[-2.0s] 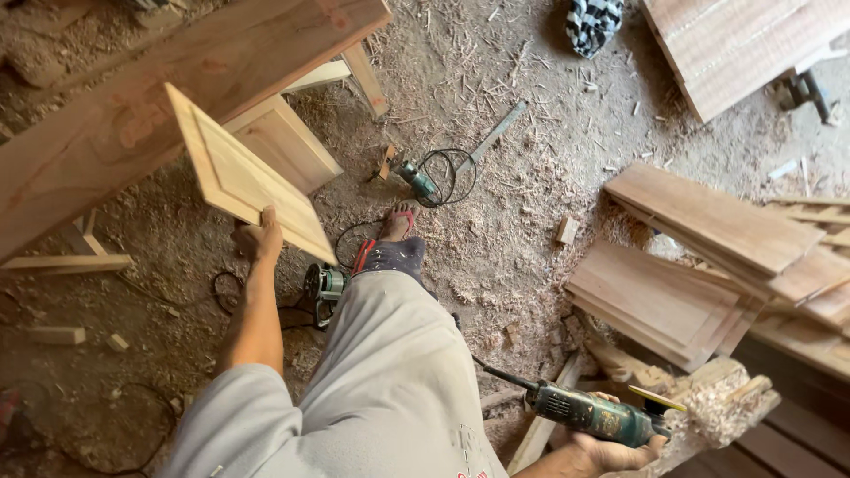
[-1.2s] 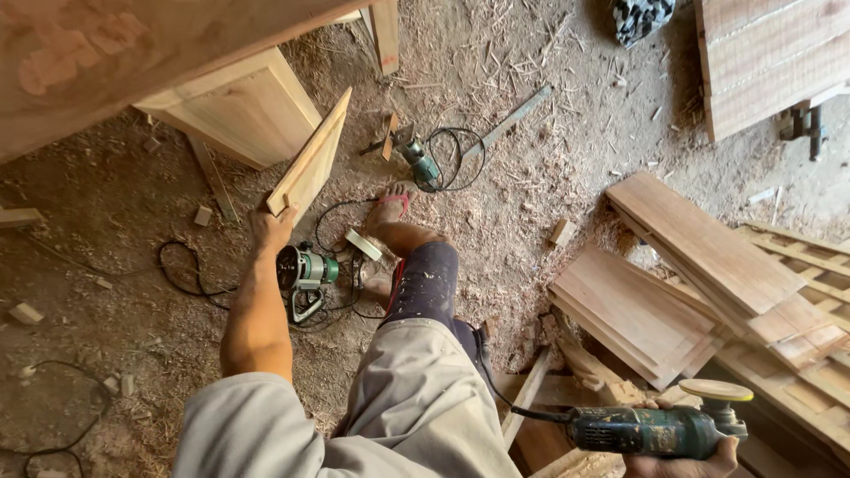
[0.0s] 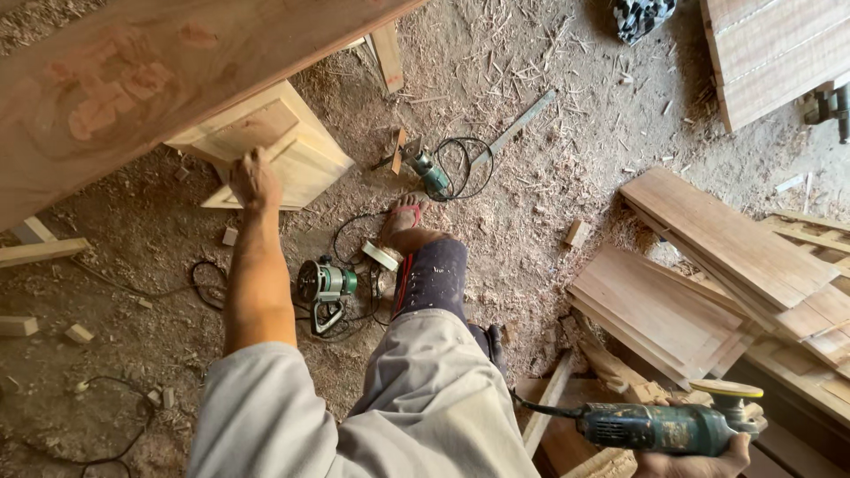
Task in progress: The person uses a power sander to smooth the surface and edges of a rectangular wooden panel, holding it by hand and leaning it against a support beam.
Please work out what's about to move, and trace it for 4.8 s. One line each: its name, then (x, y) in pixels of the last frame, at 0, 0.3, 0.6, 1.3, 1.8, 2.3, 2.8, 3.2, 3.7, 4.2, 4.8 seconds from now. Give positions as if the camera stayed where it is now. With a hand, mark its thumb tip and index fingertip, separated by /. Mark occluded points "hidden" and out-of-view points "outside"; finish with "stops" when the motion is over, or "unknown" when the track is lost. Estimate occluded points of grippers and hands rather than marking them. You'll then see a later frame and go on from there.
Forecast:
pale yellow wooden panel: (282, 173) (259, 154) (259, 154) (259, 154) hidden hidden hidden hidden hidden hidden hidden
green power sander with yellow disc: (667, 428) (641, 418) (630, 426) outside outside outside outside (425, 396) (319, 373) (356, 447) outside
pinkish beveled wooden panel: (640, 313) (640, 313) (640, 313) (640, 313) (640, 313) (640, 313) outside outside outside outside outside
left hand: (267, 165)/(260, 156) (301, 181)/(301, 165) (390, 231)/(387, 219) (521, 222)/(517, 207) (767, 269)/(764, 262) outside (771, 248)/(781, 240) (733, 343)/(730, 350) outside/(745, 477) outside (599, 416)/(575, 397)
right hand: (740, 435)/(715, 406) (717, 430)/(684, 398) (697, 432)/(661, 407) outside outside outside outside outside/(412, 454) (250, 436)/(285, 430) outside outside

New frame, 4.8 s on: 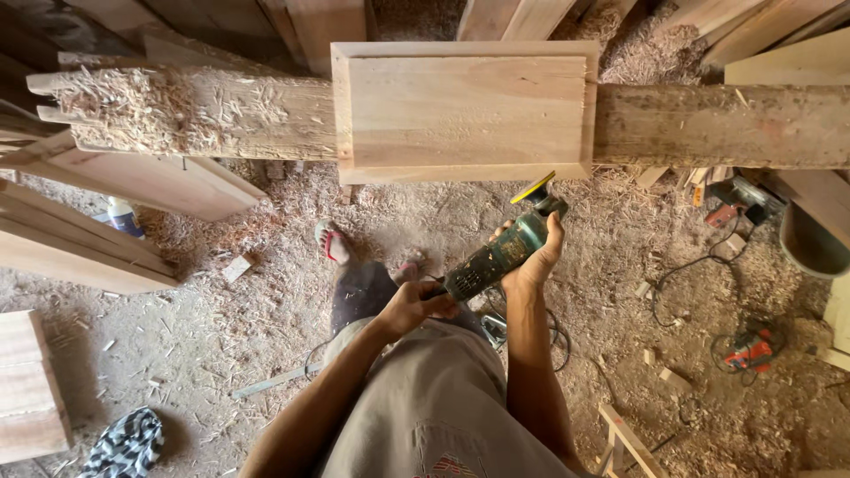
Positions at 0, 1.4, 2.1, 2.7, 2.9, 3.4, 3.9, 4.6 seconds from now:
green power sander with yellow disc: (502, 255) (377, 211) (535, 210) (548, 213) (510, 210) (439, 208) (379, 209) (519, 276)
pinkish beveled wooden panel: (464, 112) (461, 100) (466, 100) (471, 103) (469, 103) (467, 103) (476, 105) (472, 126)
left hand: (449, 296)/(453, 301) (391, 136)/(364, 86) (366, 133)/(337, 82) (363, 137)/(333, 86) (365, 137)/(334, 86) (378, 139)/(351, 92) (397, 138)/(374, 90) (400, 219)/(364, 210)
right hand: (561, 215)/(524, 219) (356, 218)/(377, 180) (515, 208)/(544, 184) (533, 211)/(560, 190) (492, 219)/(520, 187) (420, 221)/(444, 184) (361, 221)/(384, 185) (507, 270)/(535, 258)

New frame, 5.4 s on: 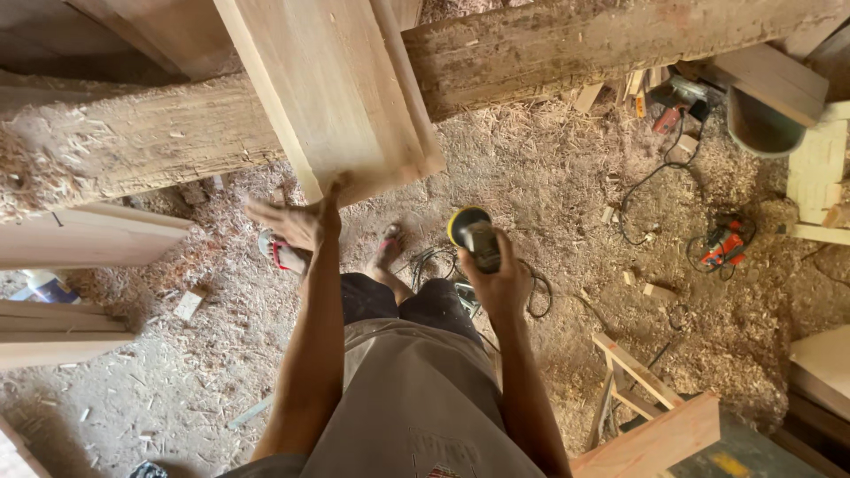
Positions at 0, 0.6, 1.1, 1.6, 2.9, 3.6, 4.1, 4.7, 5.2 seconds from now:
green power sander with yellow disc: (481, 250) (336, 236) (389, 216) (396, 212) (412, 208) (412, 205) (391, 213) (329, 263) (537, 259)
pinkish beveled wooden panel: (325, 73) (321, 93) (317, 101) (320, 104) (319, 107) (315, 99) (322, 108) (321, 107) (328, 96)
left hand: (338, 173)/(242, 198) (325, 177)/(254, 117) (320, 179)/(246, 119) (319, 181)/(250, 122) (318, 174)/(247, 118) (319, 170)/(262, 125) (318, 172)/(250, 116) (325, 172)/(254, 117) (397, 186)/(413, 183)
right hand: (466, 252)/(491, 230) (320, 253)/(329, 205) (374, 226)/(391, 187) (380, 224)/(397, 182) (396, 217)/(418, 181) (394, 212)/(418, 179) (376, 224)/(395, 183) (322, 278)/(327, 232) (522, 251)/(552, 232)

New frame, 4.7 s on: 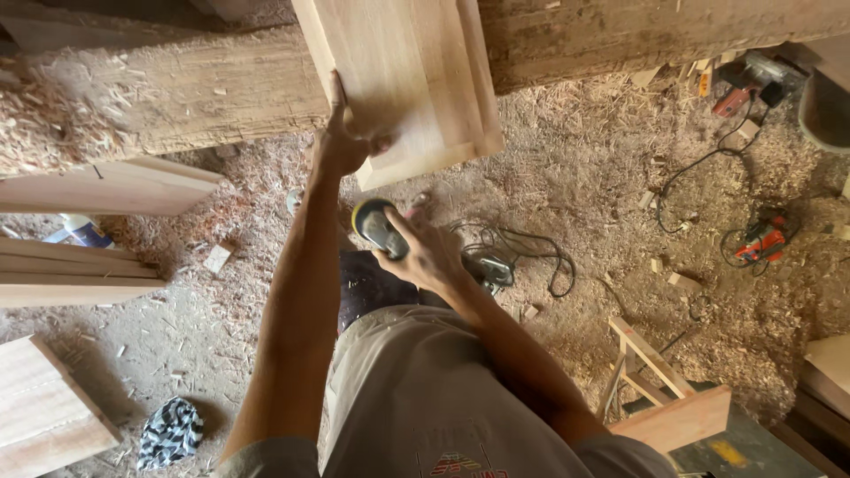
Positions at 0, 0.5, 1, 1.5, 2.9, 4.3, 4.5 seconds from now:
green power sander with yellow disc: (390, 236) (606, 257) (615, 241) (444, 199) (567, 139) (351, 196) (331, 219)
pinkish beveled wooden panel: (398, 64) (406, 50) (406, 46) (418, 45) (392, 57) (431, 50) (426, 49)
left hand: (392, 136)/(326, 67) (465, 161)/(479, 157) (400, 132)/(417, 131) (279, 121)/(258, 110) (294, 113)/(248, 71) (325, 106)/(281, 56) (325, 103)/(278, 58)
right hand: (382, 251)/(392, 203) (591, 247)/(626, 231) (602, 229)/(639, 211) (427, 208)/(449, 168) (549, 148)/(578, 108) (340, 217)/(346, 164) (313, 239)/(315, 190)

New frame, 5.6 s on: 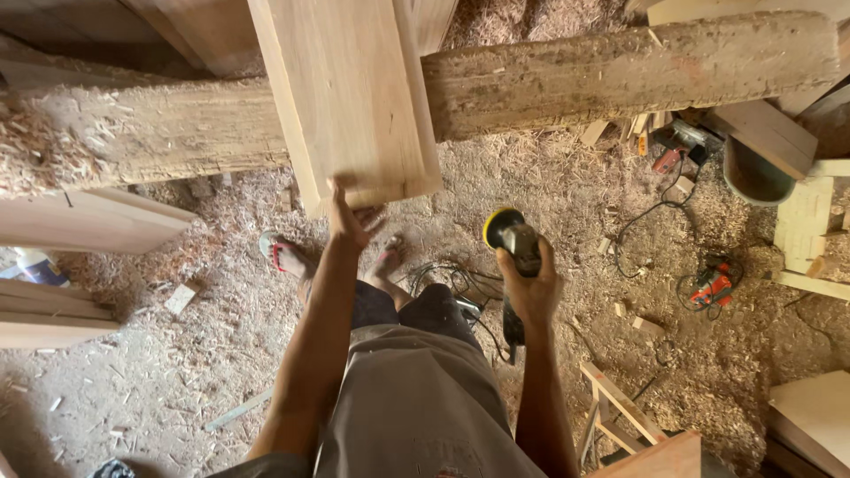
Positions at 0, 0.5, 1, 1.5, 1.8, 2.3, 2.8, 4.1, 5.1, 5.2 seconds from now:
green power sander with yellow disc: (518, 259) (377, 240) (321, 234) (422, 213) (385, 221) (325, 232) (308, 254) (451, 217) (389, 254) (443, 264)
pinkish beveled wooden panel: (345, 82) (337, 89) (342, 91) (335, 96) (329, 96) (345, 97) (348, 96) (334, 90) (362, 94) (345, 96)
left hand: (330, 182)/(359, 197) (337, 168)/(265, 103) (338, 164)/(282, 100) (321, 168)/(275, 119) (318, 170)/(261, 108) (335, 168)/(276, 105) (337, 168)/(279, 110) (327, 162)/(281, 114) (345, 166)/(288, 122) (356, 196)/(336, 182)
right hand: (503, 254)/(532, 233) (361, 253)/(381, 212) (305, 248)/(318, 201) (405, 220)/(430, 187) (370, 235)/(388, 193) (310, 246)/(321, 202) (291, 267)/(298, 220) (430, 217)/(457, 191) (372, 264)/(393, 233) (427, 262)/(447, 240)

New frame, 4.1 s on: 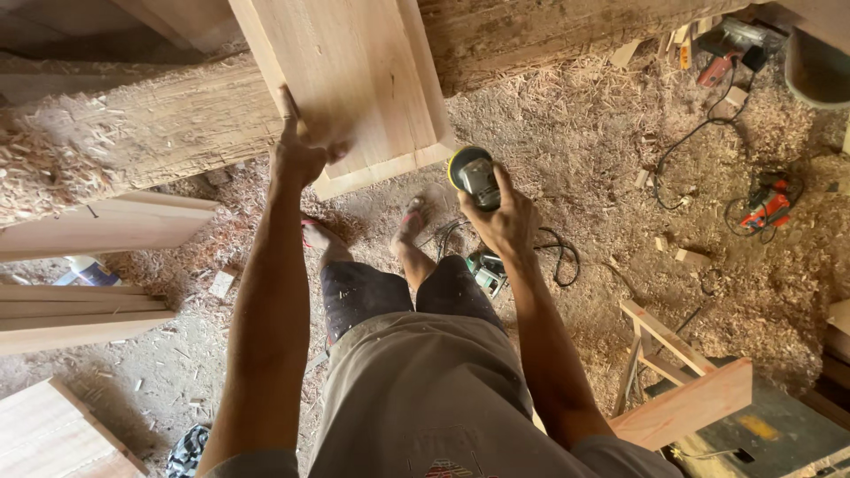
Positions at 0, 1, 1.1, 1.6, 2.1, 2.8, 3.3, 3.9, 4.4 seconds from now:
green power sander with yellow disc: (483, 190) (426, 240) (482, 242) (582, 242) (549, 205) (583, 213) (586, 245) (528, 243) (398, 224)
pinkish beveled wooden panel: (339, 69) (368, 68) (350, 72) (356, 67) (382, 67) (284, 167) (259, 33) (333, 87) (384, 76)
left hand: (344, 149)/(287, 105) (361, 149)/(295, 112) (377, 180)/(353, 168) (355, 146)/(374, 141) (317, 200)/(332, 201) (212, 225)/(217, 227) outside (305, 68)/(257, 18) (309, 136)/(228, 86)
right hand: (462, 193)/(487, 161) (410, 253)/(428, 218) (465, 242)/(483, 216) (569, 226)/(610, 207) (533, 192)/(561, 164) (570, 194)/(607, 172) (581, 226)/(620, 210) (511, 235)/(547, 209) (379, 234)/(400, 195)

